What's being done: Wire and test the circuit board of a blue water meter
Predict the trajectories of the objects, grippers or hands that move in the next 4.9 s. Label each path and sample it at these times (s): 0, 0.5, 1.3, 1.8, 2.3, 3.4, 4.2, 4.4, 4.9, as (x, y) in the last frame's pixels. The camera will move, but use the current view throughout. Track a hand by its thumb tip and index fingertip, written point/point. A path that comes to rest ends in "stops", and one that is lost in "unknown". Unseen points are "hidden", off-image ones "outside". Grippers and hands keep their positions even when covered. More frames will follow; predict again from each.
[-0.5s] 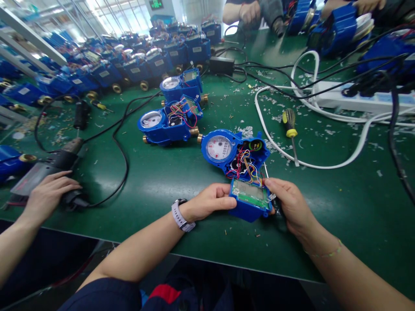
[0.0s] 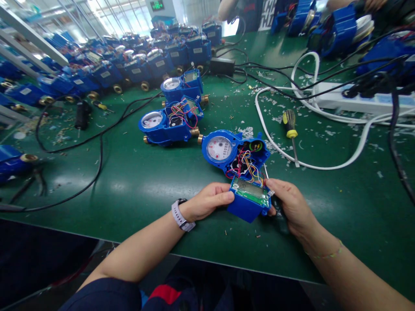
left hand: (234, 195)/(248, 202) (234, 195)/(247, 200) (240, 195)/(252, 194) (241, 191)/(249, 196) (244, 195)/(239, 204) (244, 191)/(239, 203) (243, 185)/(244, 200) (244, 185)/(241, 202) (244, 184)/(245, 200)
right hand: (263, 179)/(264, 200) (265, 179)/(260, 195) (263, 181)/(256, 190) (253, 189)/(247, 183) (252, 190)/(246, 189) (254, 189)/(242, 185) (262, 186)/(244, 184) stops

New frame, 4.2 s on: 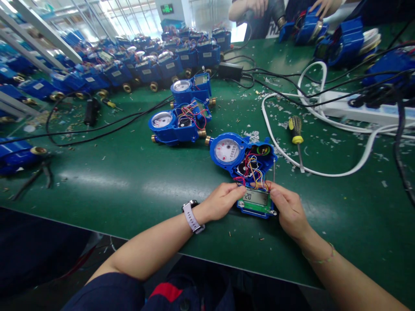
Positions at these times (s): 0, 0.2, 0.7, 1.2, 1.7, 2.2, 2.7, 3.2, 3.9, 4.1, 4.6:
left hand: (249, 187)/(249, 202) (251, 188)/(247, 204) (251, 187)/(250, 202) (245, 183)/(248, 201) (243, 186)/(237, 201) (242, 187)/(236, 200) (241, 187)/(237, 200) (242, 184)/(239, 198) (242, 183)/(238, 195) (244, 183)/(237, 199) (248, 185)/(241, 199)

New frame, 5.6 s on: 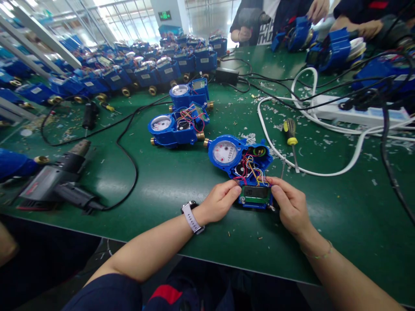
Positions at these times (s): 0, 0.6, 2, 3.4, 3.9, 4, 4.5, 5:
blue water meter body: (240, 158) (240, 158) (237, 172) (235, 169) stops
LCD circuit board in blue case: (255, 195) (255, 195) (263, 216) (258, 223) (246, 216) (243, 215) stops
left hand: (242, 186)/(233, 198) (239, 187)/(236, 193) (226, 176)/(220, 158) (253, 239)/(237, 219) (237, 202)/(233, 210) (230, 196)/(234, 208) (224, 195)/(237, 205) (226, 204)/(236, 207)
right hand: (269, 184)/(259, 181) (267, 185)/(266, 195) (272, 198)/(266, 201) (258, 198)/(247, 203) (263, 206)/(241, 203) (260, 215)/(239, 202) (255, 223)/(239, 205) (255, 227)/(239, 208)

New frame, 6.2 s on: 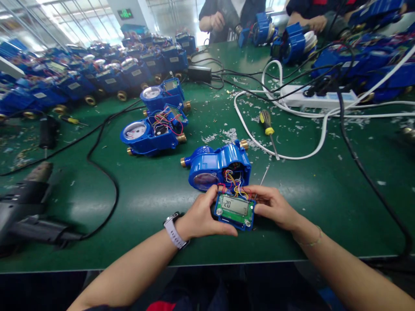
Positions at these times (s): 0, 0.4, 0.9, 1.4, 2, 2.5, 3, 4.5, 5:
LCD circuit board in blue case: (234, 210) (244, 205) (246, 200) (246, 201) (245, 202) (245, 203) (245, 203) (245, 205) (245, 207)
long screwdriver with dark green handle: (257, 195) (291, 207) (296, 240) (279, 225) (281, 222) (280, 222) (281, 222) (280, 222) (261, 222)
left hand: (238, 239)/(227, 194) (240, 225)/(230, 202) (250, 215)/(235, 208) (242, 216)/(244, 207) (243, 220)/(244, 204) (244, 221)/(245, 204) (244, 222)/(245, 205) (245, 227)/(246, 207) (243, 229)/(248, 207)
right hand: (249, 207)/(234, 192) (276, 201)/(267, 185) (283, 231)/(274, 209) (273, 219)/(263, 207) (273, 218)/(264, 210) (274, 218)/(264, 210) (274, 217)/(265, 210) (272, 217)/(264, 209) (255, 219)/(252, 211)

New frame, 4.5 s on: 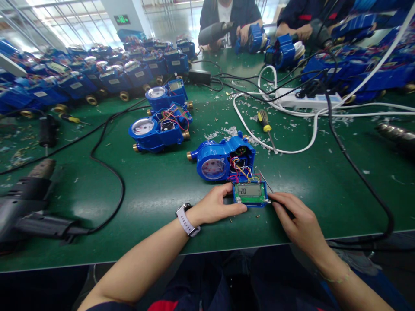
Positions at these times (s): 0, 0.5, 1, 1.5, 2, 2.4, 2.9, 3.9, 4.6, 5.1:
LCD circuit board in blue case: (250, 194) (250, 194) (250, 193) (250, 194) (248, 199) (247, 202) (250, 207) (251, 203) stops
long screwdriver with dark green handle: (282, 206) (266, 206) (266, 206) (266, 206) (266, 206) (266, 206) (266, 206) (266, 206) (272, 195) (292, 215)
left hand: (252, 209)/(251, 194) (251, 209)/(252, 194) (253, 210)/(253, 193) (254, 211)/(246, 181) (248, 205)/(241, 186) (250, 208)/(244, 185) (248, 214)/(249, 190) (247, 226)/(257, 192) (257, 229)/(265, 182) (251, 228)/(262, 186)
right hand: (274, 203)/(267, 197) (259, 205)/(256, 199) (257, 204)/(254, 203) (257, 207)/(259, 216) (256, 208)/(254, 200) (255, 211)/(254, 189) (260, 210)/(253, 196) (264, 209)/(257, 191) (270, 200)/(268, 183) (295, 223)/(284, 212)

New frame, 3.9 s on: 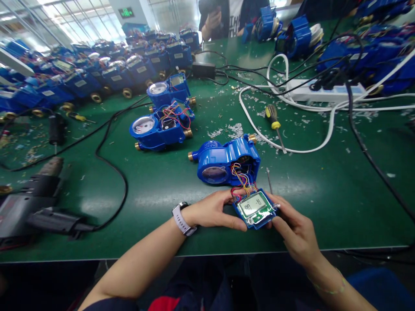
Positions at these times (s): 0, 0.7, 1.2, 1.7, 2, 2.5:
long screwdriver with dark green handle: (274, 206) (279, 200) (301, 223) (305, 258) (298, 267) (305, 273)
left hand: (250, 234)/(262, 197) (261, 237)/(271, 185) (255, 236)/(268, 189) (251, 242)/(263, 194) (251, 245)/(262, 200) (251, 247)/(263, 201)
right hand: (270, 215)/(262, 195) (276, 205)/(274, 186) (304, 232)/(292, 219) (306, 266)/(291, 253) (305, 275)/(281, 263) (298, 278)/(279, 262)

